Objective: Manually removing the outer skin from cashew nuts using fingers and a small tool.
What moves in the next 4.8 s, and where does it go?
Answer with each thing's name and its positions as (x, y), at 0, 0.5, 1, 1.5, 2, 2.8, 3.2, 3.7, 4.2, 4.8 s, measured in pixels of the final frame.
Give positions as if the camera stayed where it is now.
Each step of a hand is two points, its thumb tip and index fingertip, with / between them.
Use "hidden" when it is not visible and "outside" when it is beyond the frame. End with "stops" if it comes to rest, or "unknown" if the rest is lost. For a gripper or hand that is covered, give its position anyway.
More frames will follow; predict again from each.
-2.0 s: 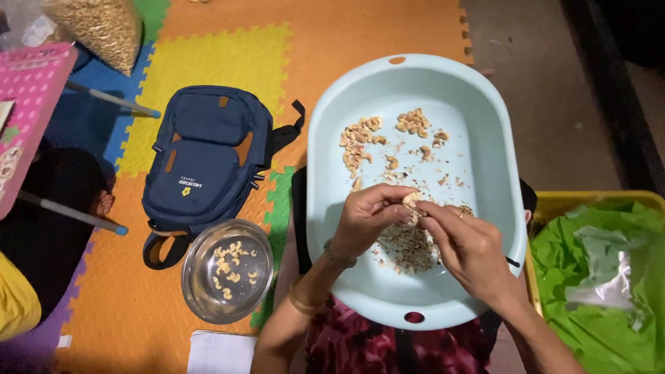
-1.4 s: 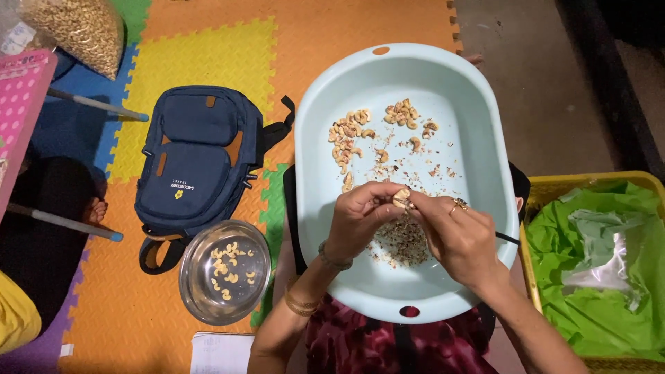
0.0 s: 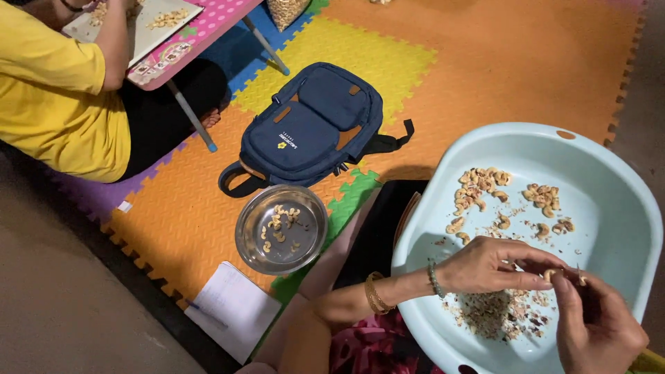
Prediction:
small black-handled peeling knife: (585, 291) (563, 294) (578, 335) (586, 336) (597, 333) (584, 337) (574, 340) (539, 308) (549, 307) (559, 296)
cashew nut: (552, 275) (535, 261) (519, 271) (520, 272) (516, 270) (522, 271) (521, 274) (534, 283) (544, 272) (536, 261)
left hand: (534, 290)/(556, 266) (521, 271)/(541, 258) (512, 276)/(525, 264) (518, 281)/(528, 265) (512, 283)/(517, 268) (516, 276)/(529, 266) (514, 277)/(530, 269) (520, 289)/(536, 273) (529, 283)/(551, 265) (522, 273)/(542, 255)
right hand: (564, 282)/(580, 277) (560, 301)/(557, 278) (540, 304)/(532, 285) (538, 300)/(534, 283) (549, 292)/(546, 279) (549, 303)/(542, 285) (546, 303)/(528, 287) (546, 313)/(521, 304) (560, 315)/(542, 297) (564, 307)/(558, 288)

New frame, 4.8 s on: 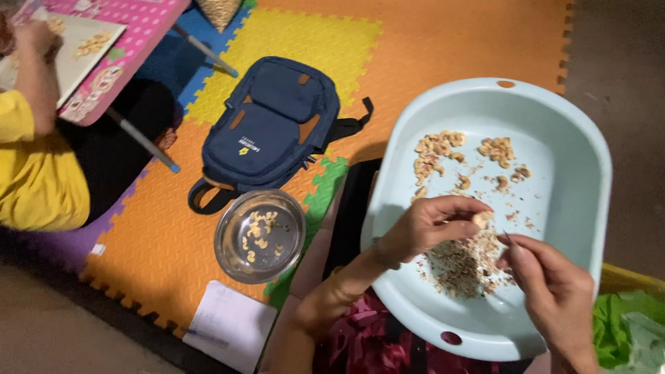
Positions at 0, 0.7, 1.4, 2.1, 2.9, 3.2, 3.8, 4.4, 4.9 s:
small black-handled peeling knife: (512, 246) (528, 277) (531, 272) (519, 267) (519, 277) (520, 279) (522, 273) (515, 267) (527, 281)
cashew nut: (482, 219) (463, 227) (469, 219) (457, 215) (458, 226) (460, 230) (457, 234) (465, 241) (465, 241)
left hand: (471, 233)/(487, 212) (455, 239)/(468, 217) (459, 235)/(470, 214) (451, 231)/(456, 207) (456, 242)/(457, 216) (457, 244)/(460, 221) (455, 250)/(459, 228) (459, 256)/(468, 233) (460, 257)/(465, 233)
right hand: (518, 256)/(510, 239) (482, 258)/(479, 237) (490, 245)/(487, 228) (486, 243)/(482, 224) (475, 247)/(470, 237) (480, 251)/(473, 242) (492, 246)/(487, 236) (491, 247)/(482, 233) (485, 251)/(483, 239)

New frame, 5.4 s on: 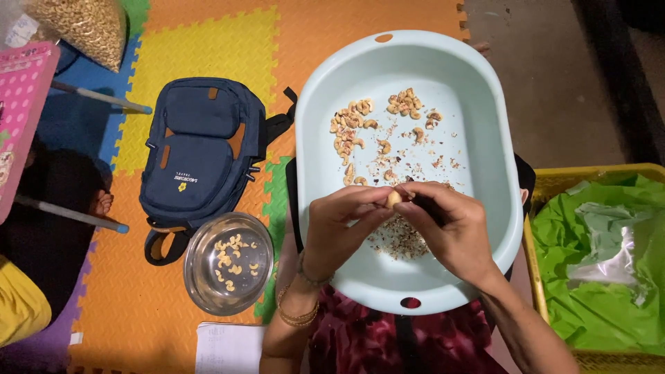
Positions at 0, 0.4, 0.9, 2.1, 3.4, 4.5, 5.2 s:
cashew nut: (393, 198) (397, 196) (401, 196) (390, 194) (384, 196) (390, 188) (381, 188)
left hand: (391, 214)/(391, 188) (389, 209)/(391, 186) (395, 207)/(393, 189) (390, 203)/(390, 185) (377, 203)/(383, 185) (385, 209)/(390, 179) (375, 208)/(382, 179)
right hand: (400, 209)/(397, 190) (402, 211)/(399, 191) (409, 208)/(407, 193) (403, 199)/(402, 190) (409, 206)/(397, 196) (412, 198)/(405, 184) (408, 201)/(399, 186)

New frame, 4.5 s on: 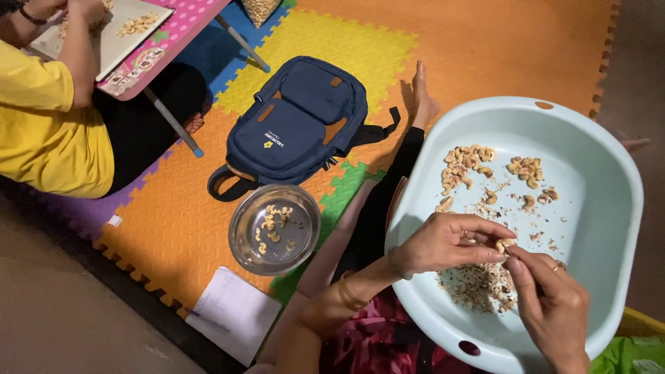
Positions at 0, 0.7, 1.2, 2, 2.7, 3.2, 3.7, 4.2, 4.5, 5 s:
small black-handled peeling knife: (538, 283) (536, 284) (540, 294) (547, 305) (543, 303) (548, 312) (546, 303) (559, 295) (574, 301) (567, 299)
cashew nut: (505, 245) (500, 241) (483, 244) (481, 254) (486, 252) (487, 255) (487, 263) (455, 229) hidden hidden
left hand: (490, 262)/(508, 237) (486, 256)/(505, 234) (474, 260)/(484, 234) (472, 267)/(485, 246) (481, 267)/(488, 245) (476, 266)/(492, 246) (469, 265)/(490, 253) (454, 238)/(464, 223) (322, 220)/(322, 210) (395, 208)/(406, 204)
right hand: (512, 265)/(510, 249) (512, 265)/(508, 248) (502, 269)/(494, 252) (502, 276)/(492, 261) (507, 273)/(504, 258) (509, 279)/(502, 264) (514, 286)/(495, 271) (575, 274)/(559, 256) (601, 285)/(588, 271) (593, 286)/(579, 271)

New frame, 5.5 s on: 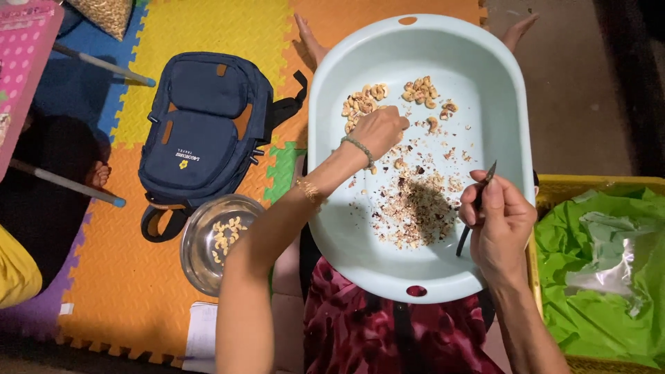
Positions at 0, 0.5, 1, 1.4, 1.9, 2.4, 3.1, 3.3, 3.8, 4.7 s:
small black-handled peeling knife: (475, 205) (452, 204) (453, 217) (453, 219) (447, 212) (440, 212) (460, 223) (463, 221) (467, 218) (457, 216)
cashew nut: (400, 146) (406, 157) (411, 186) (408, 182) (400, 189) (385, 191) (406, 193) stops
left hand: (396, 134)/(401, 126) (400, 159)/(407, 151) (401, 208)/(408, 177) (394, 198)/(404, 170) (401, 211)/(408, 180) (391, 213)/(395, 181) (402, 207)/(409, 180) (407, 208)/(414, 178) (411, 210)/(415, 180) (408, 202)/(409, 180)
right hand: (493, 183)/(476, 173) (452, 184)/(439, 175) (425, 197)/(414, 188) (423, 205)/(411, 194) (432, 208)/(426, 194) (419, 209)/(410, 195) (426, 212)/(413, 202) (430, 213)/(418, 203) (429, 210)/(422, 198) (419, 208)/(421, 188)

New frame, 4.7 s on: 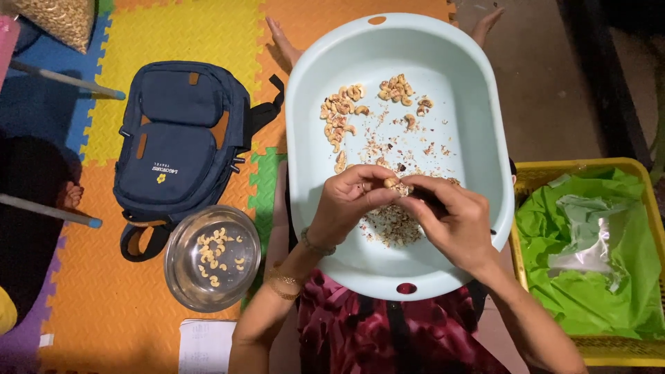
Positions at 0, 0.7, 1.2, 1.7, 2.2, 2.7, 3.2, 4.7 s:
small black-handled peeling knife: (442, 206) (448, 205) (455, 210) (450, 216) (450, 217) (449, 218) (452, 213) (449, 206)
left hand: (393, 195)/(393, 174) (390, 198)/(395, 179) (382, 195)/(390, 177) (382, 193)/(388, 176) (385, 197)/(389, 178) (382, 201)/(388, 180) (382, 202)/(386, 180) (374, 203)/(377, 185)
right hand: (404, 201)/(404, 181) (407, 192)/(405, 183) (417, 199)/(406, 186) (414, 206)/(403, 191) (412, 207)/(403, 195) (411, 209)/(402, 197) (409, 201)/(401, 191) (406, 199)/(391, 188)

